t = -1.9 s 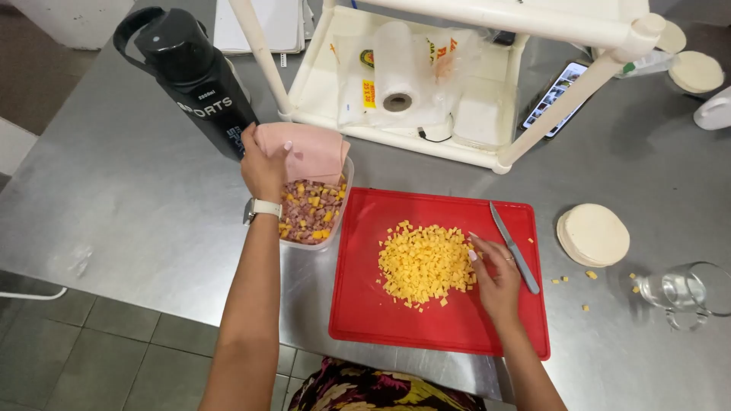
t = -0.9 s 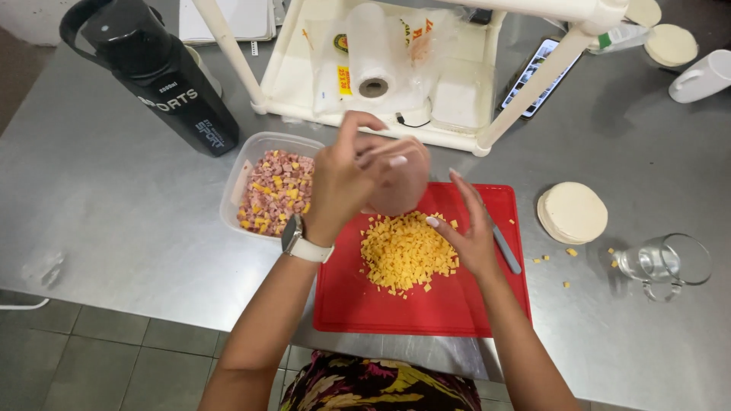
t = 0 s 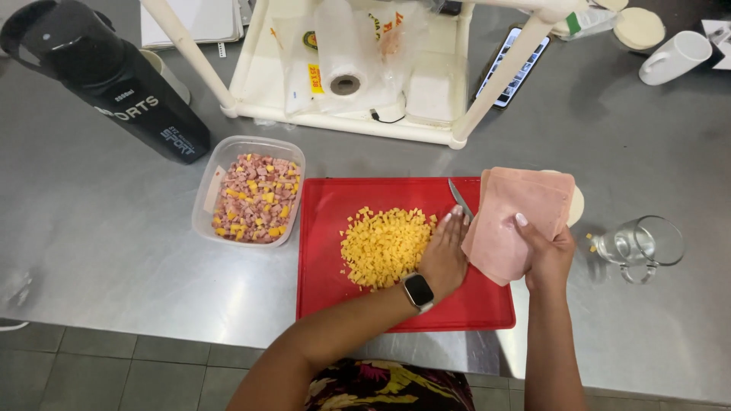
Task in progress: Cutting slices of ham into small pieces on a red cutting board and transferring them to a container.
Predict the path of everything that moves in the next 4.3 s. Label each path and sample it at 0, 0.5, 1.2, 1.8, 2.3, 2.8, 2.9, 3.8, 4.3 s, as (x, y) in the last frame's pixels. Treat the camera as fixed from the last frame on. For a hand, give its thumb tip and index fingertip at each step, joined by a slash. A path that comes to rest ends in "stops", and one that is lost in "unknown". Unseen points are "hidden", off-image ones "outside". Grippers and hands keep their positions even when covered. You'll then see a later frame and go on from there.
stack of ham slices: (516, 220) (511, 228) (469, 247) stops
ham slices with a dark spot: (520, 220) (515, 227) (474, 243) stops
diced yellow cheese: (386, 247) (378, 244) (381, 243) (375, 248) (379, 247) (381, 241) (384, 238) (256, 178) (259, 188)
left hand: (469, 252)/(468, 223) (443, 243)/(437, 218) (368, 209)/(372, 194) (350, 222)/(358, 198) (360, 212)/(367, 195) (365, 204)/(372, 194) (367, 202)/(374, 193) (207, 161)/(217, 148) (237, 178)/(207, 154)
right hand: (518, 216)/(535, 206) (513, 221)/(528, 212) (482, 213)/(508, 187) (404, 208)/(384, 196) (394, 208)/(380, 196) (395, 199)/(378, 197) (399, 195)/(381, 195) (274, 133)/(257, 134) (248, 165)/(254, 138)

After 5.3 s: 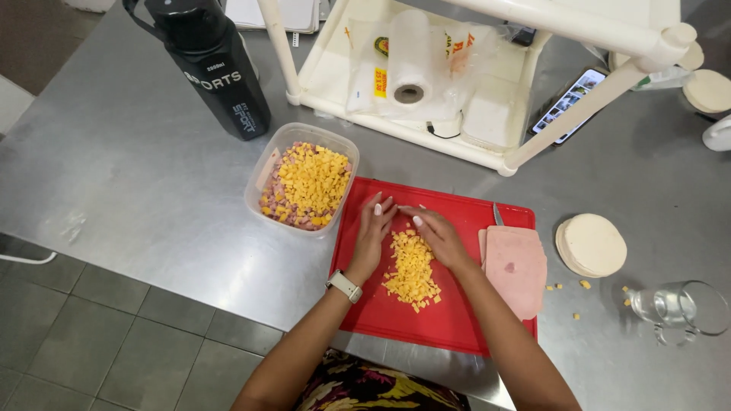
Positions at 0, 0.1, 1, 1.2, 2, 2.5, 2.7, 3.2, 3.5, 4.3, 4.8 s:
diced yellow cheese: (312, 179) (312, 179) (312, 179) (312, 179) (385, 196) (310, 171) (313, 178) stops
left hand: (374, 204)/(379, 193) (380, 216)/(383, 198) (424, 258)/(412, 227) (422, 248)/(418, 225) (351, 169)/(372, 155) (268, 147)/(286, 134) (276, 141)/(284, 127) (330, 168)/(299, 145) (325, 166)/(294, 147) (427, 312)/(407, 239) (381, 238)/(377, 209)
right hand: (415, 220)/(402, 210) (424, 224)/(407, 217) (425, 251)/(425, 227) (425, 244)/(416, 228) (426, 171)/(401, 166) (339, 127)/(311, 132) (336, 123)/(313, 120) (367, 127)/(350, 116) (369, 123)/(346, 112) (420, 267)/(409, 249) (389, 265)/(389, 227)

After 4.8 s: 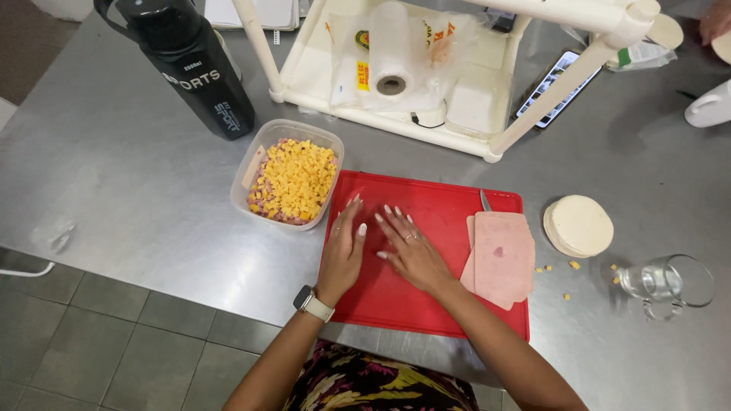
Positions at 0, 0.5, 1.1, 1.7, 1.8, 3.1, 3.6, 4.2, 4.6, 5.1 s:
left hand: (365, 228)/(361, 200) (388, 281)/(381, 232) (356, 248)/(364, 230) (387, 261)/(389, 236) (398, 264)/(394, 231) (401, 259)/(405, 258) (396, 269)/(399, 272) (396, 255)/(396, 253) (365, 229)/(362, 223) (354, 188)/(352, 182)
right hand: (377, 255)/(375, 217) (398, 280)/(395, 239) (381, 278)/(372, 261) (435, 239)/(435, 226) (442, 235)/(441, 221) (421, 202)/(419, 194) (344, 163)/(338, 158) (386, 146)/(360, 146) (427, 188)/(411, 191) (405, 253)/(404, 245)

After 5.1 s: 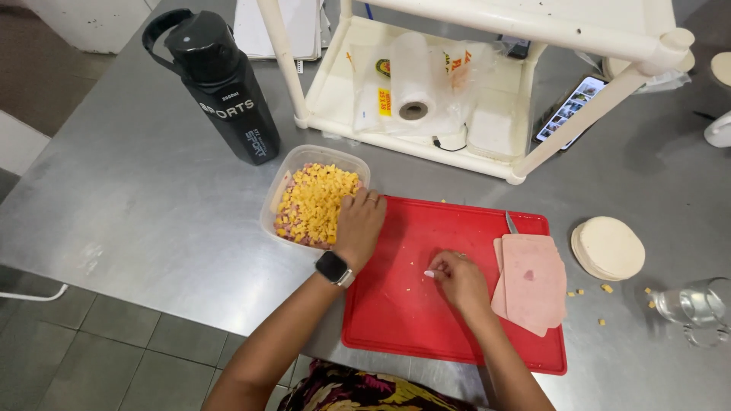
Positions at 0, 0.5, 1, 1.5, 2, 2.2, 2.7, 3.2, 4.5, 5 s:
left hand: (382, 212)/(380, 207) (387, 201)/(385, 202) (321, 194)/(319, 184) (385, 213)/(388, 215) (385, 208)/(384, 210) (361, 202)/(364, 198) (314, 190)/(316, 177) (354, 199)/(357, 197) (395, 210)/(391, 202) (397, 213)/(400, 207)
right hand: (433, 277)/(431, 268) (436, 279)/(438, 271) (439, 279)/(440, 273) (358, 199)/(353, 188) (428, 187)/(433, 173) (442, 199)/(447, 194) (446, 199)/(458, 200) (433, 178)/(434, 180) (415, 189)/(419, 186) (398, 220)/(403, 211)

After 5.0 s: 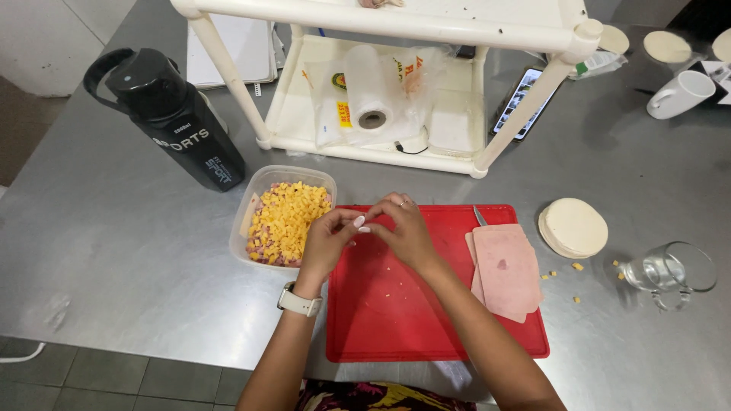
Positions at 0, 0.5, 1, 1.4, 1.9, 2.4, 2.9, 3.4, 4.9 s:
ham slices with a dark spot: (506, 267) (506, 267) (506, 264) (508, 264) (513, 262) (411, 263) stops
left hand: (362, 221)/(364, 215) (300, 219)/(294, 211) (367, 232)/(364, 220) (398, 268)/(399, 250) (454, 304)/(443, 265) (387, 263)/(382, 267) (396, 274)/(403, 265) (384, 263)/(378, 264) (391, 261)/(379, 235)
right hand: (364, 228)/(367, 218) (426, 255)/(423, 235) (492, 252)/(511, 215) (503, 254)/(505, 226) (517, 251)/(509, 238) (432, 255)/(437, 235) (419, 267)/(422, 233) (423, 254)/(428, 224) (481, 253)/(493, 229)

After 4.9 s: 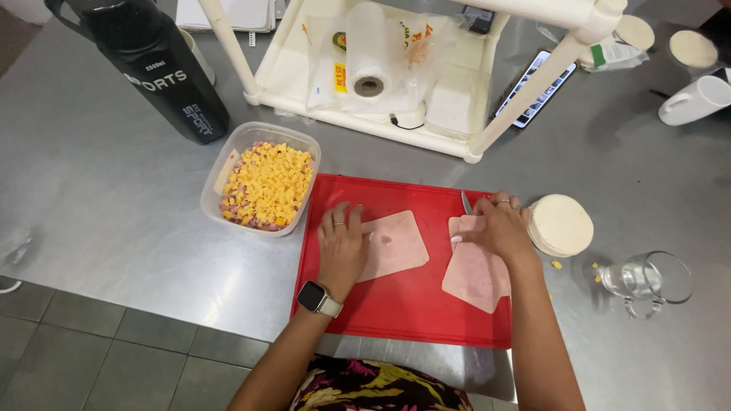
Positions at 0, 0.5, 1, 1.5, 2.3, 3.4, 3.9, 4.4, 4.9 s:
small knife with gray handle: (467, 203) (466, 208) (491, 200) (439, 206) (406, 219) (450, 161) (450, 96) (443, 91) (439, 90)
left hand: (367, 237)/(358, 208) (406, 275)/(393, 232) (391, 254)/(375, 211) (402, 261)/(389, 222) (380, 245)/(377, 213) (388, 245)/(385, 218) (389, 244)/(385, 220) stops
right hand: (460, 240)/(477, 218) (468, 226)/(472, 218) (483, 191)/(491, 190) (432, 220)/(440, 214) (421, 249)/(415, 225) (452, 174)/(457, 132) (500, 93)/(499, 94) (482, 85)/(488, 86) (471, 90)/(479, 83)

